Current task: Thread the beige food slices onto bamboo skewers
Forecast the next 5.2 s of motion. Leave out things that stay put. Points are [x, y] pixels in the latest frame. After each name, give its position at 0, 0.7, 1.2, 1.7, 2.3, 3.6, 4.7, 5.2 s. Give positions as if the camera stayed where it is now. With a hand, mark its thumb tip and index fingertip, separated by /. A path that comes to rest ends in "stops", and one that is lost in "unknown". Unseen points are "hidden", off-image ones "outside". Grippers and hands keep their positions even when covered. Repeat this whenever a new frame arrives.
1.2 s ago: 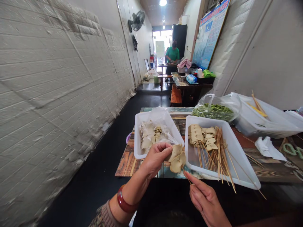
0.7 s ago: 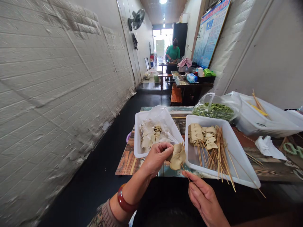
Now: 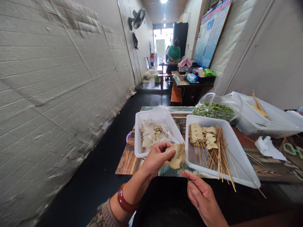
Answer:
left hand: [179, 150]/[174, 152] [170, 142]/[167, 136] [172, 141]/[167, 139] [173, 144]/[169, 139] [175, 145]/[170, 139] [173, 144]/[168, 141] [172, 146]/[169, 143] [173, 148]/[169, 143]

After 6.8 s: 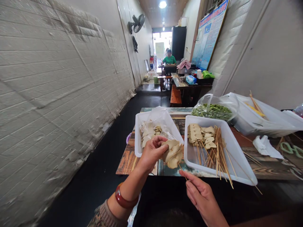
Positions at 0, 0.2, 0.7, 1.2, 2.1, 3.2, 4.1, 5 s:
bamboo skewer with broad beige slices: [174, 156] [174, 156] [169, 149] [170, 141] [167, 146] stops
left hand: [171, 145]/[167, 142] [171, 145]/[167, 142] [167, 139]/[164, 136] [167, 133]/[164, 131] [164, 137]/[163, 134] stops
right hand: [186, 180]/[177, 172] [186, 180]/[178, 171] [178, 170]/[172, 163] [174, 158]/[167, 155] [171, 162]/[167, 159] [172, 165]/[167, 160] [171, 165]/[167, 160] [170, 163]/[166, 158]

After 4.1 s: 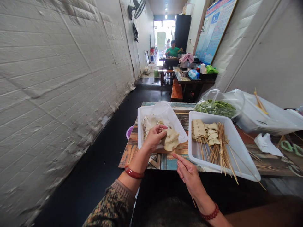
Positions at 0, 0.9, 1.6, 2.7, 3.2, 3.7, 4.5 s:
left hand: [168, 133]/[167, 129] [169, 134]/[167, 129] [170, 134]/[167, 131] [170, 134]/[166, 132] [170, 135]/[167, 133] [171, 131]/[169, 129] [180, 141]/[179, 138]

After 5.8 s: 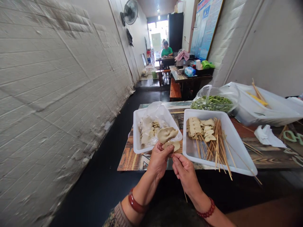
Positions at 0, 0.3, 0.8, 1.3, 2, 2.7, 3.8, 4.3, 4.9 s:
bamboo skewer with broad beige slices: [169, 141] [169, 141] [171, 141] [172, 143] [170, 144] [172, 144] [172, 146] [175, 149] [183, 149]
left hand: [174, 145]/[172, 139] [168, 139]/[170, 135] [171, 139]/[172, 138] [166, 138]/[171, 139] [163, 134]/[162, 132] [168, 139]/[166, 133] [168, 138]/[169, 139] [171, 137]/[170, 136] [185, 139]/[182, 140]
right hand: [173, 156]/[169, 158] [172, 157]/[168, 158] [173, 156]/[168, 158] [174, 156]/[169, 158] [175, 159]/[170, 161] [176, 160]/[171, 160] [176, 161]/[171, 163] [179, 164]/[172, 166] [187, 164]/[179, 165]

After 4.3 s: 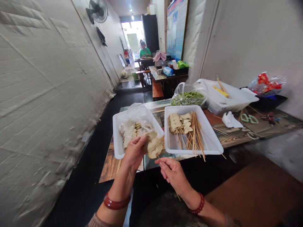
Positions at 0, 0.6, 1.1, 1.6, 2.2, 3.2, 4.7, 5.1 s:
bamboo skewer with broad beige slices: [154, 147] [162, 145] [161, 136] [147, 133] stops
bunch of finished skewers with folded beige slices: [187, 127] [187, 127] [187, 127] [187, 127] [191, 127] [187, 111] [190, 109] [184, 120]
left hand: [148, 137]/[149, 136] [161, 136]/[160, 138] [158, 129]/[159, 130] [144, 127]/[146, 127] stops
right hand: [159, 161]/[154, 164] [167, 159]/[161, 162] [166, 152]/[159, 151] [193, 130]/[192, 133] [192, 130]/[195, 136] [185, 120]/[186, 124] [183, 116]/[186, 121] [180, 126]/[184, 129]

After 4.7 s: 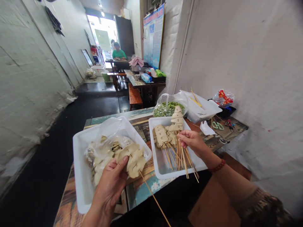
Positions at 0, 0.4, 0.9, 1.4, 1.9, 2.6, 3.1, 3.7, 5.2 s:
bamboo skewer with broad beige slices: [135, 163] [134, 165] [134, 170] [129, 187] [140, 197] [151, 176] [151, 178] [152, 174] [147, 180]
bunch of finished skewers with folded beige slices: [178, 124] [171, 134] [173, 136] stops
left hand: [132, 158]/[131, 154] [131, 158]/[132, 156] [129, 164]/[131, 159] [119, 179]/[126, 173] [133, 185]/[133, 187] [150, 166]/[148, 168] [146, 166]/[146, 169] [116, 160]/[124, 157] [97, 167]/[94, 159]
right hand: [176, 136]/[178, 139] [171, 144]/[175, 147] [172, 153]/[172, 157] [148, 214]/[144, 205] [157, 218]/[151, 217] [161, 198]/[155, 203] [160, 199]/[155, 200] [162, 196]/[156, 195] [157, 207]/[151, 204]

